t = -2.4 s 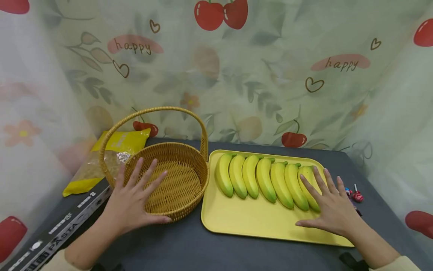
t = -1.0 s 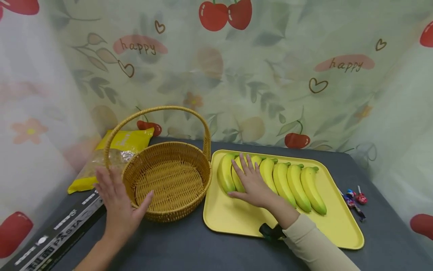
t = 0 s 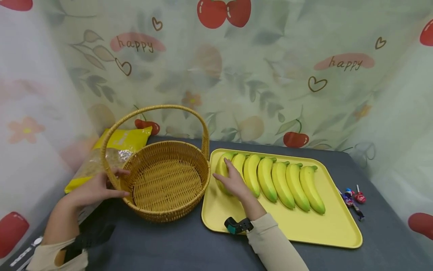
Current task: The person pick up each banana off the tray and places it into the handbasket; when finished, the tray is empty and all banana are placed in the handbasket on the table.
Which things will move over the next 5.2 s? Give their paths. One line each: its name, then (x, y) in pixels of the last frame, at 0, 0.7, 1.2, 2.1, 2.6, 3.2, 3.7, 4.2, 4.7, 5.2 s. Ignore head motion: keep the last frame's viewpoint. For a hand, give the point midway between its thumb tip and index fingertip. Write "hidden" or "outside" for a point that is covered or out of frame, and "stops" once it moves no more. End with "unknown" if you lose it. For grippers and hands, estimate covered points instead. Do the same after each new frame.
yellow banana: (222, 170) (218, 169) (218, 169) (222, 165) (223, 177) (196, 183) (160, 172) (143, 177) (137, 189) (139, 190)
right hand: (220, 164) (219, 168) (220, 168) (224, 172) (227, 183) (203, 188) (167, 177) (151, 182) (148, 189) (153, 188)

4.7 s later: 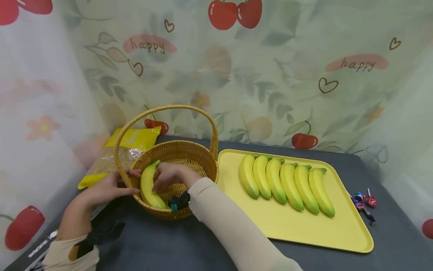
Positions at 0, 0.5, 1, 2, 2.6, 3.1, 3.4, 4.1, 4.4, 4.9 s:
yellow banana: (247, 176) (247, 176) (247, 176) (247, 176) (247, 176) (246, 175) (238, 172) (234, 171) (238, 170) (242, 172)
right hand: (158, 187) (163, 186) (168, 180) (226, 158) (244, 158) (240, 167) (239, 171) (235, 173) (238, 171) (242, 176)

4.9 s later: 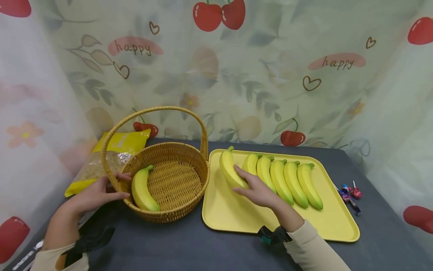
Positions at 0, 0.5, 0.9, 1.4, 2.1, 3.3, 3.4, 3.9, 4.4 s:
yellow banana: (229, 169) (224, 179) (200, 185) (176, 181) (160, 182) (154, 188) stops
right hand: (233, 175) (230, 185) (210, 190) (184, 185) (168, 186) (163, 191) (164, 192) (164, 189) (161, 183)

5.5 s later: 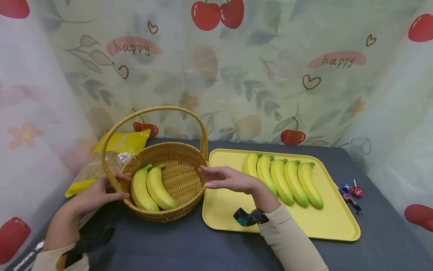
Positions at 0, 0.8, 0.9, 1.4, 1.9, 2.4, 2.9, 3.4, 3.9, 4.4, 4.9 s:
yellow banana: (250, 167) (250, 167) (250, 167) (248, 176) (241, 172) (236, 170) (236, 166) (238, 161) (234, 165) (226, 174) (199, 178)
right hand: (203, 175) (240, 159) (243, 158) (246, 158) (242, 165) (237, 170) (238, 168) (240, 164) (238, 168) (234, 179) (210, 183)

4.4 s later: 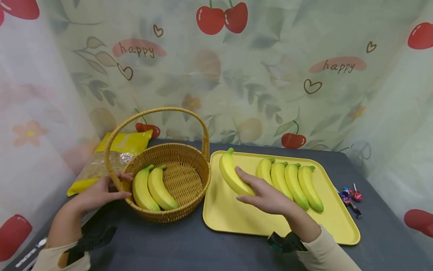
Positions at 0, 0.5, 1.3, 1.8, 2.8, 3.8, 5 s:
yellow banana: (229, 174) (203, 178) (177, 172) (171, 174) (170, 184) stops
right hand: (235, 180) (212, 184) (180, 176) (177, 180) (178, 179) (186, 178) (243, 163)

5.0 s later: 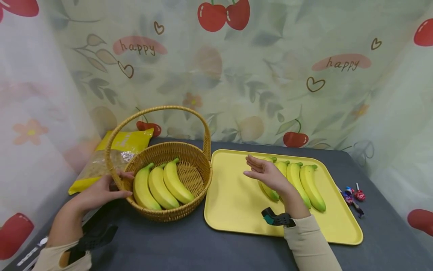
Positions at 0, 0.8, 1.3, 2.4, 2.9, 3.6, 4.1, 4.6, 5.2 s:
yellow banana: (269, 190) (264, 180) (255, 177) (246, 171) (248, 170) (245, 167) (234, 172) (216, 182) (176, 181)
right hand: (245, 162) (260, 162) (253, 169) (248, 174) (249, 172) (245, 171) (237, 178) (221, 185) (185, 182)

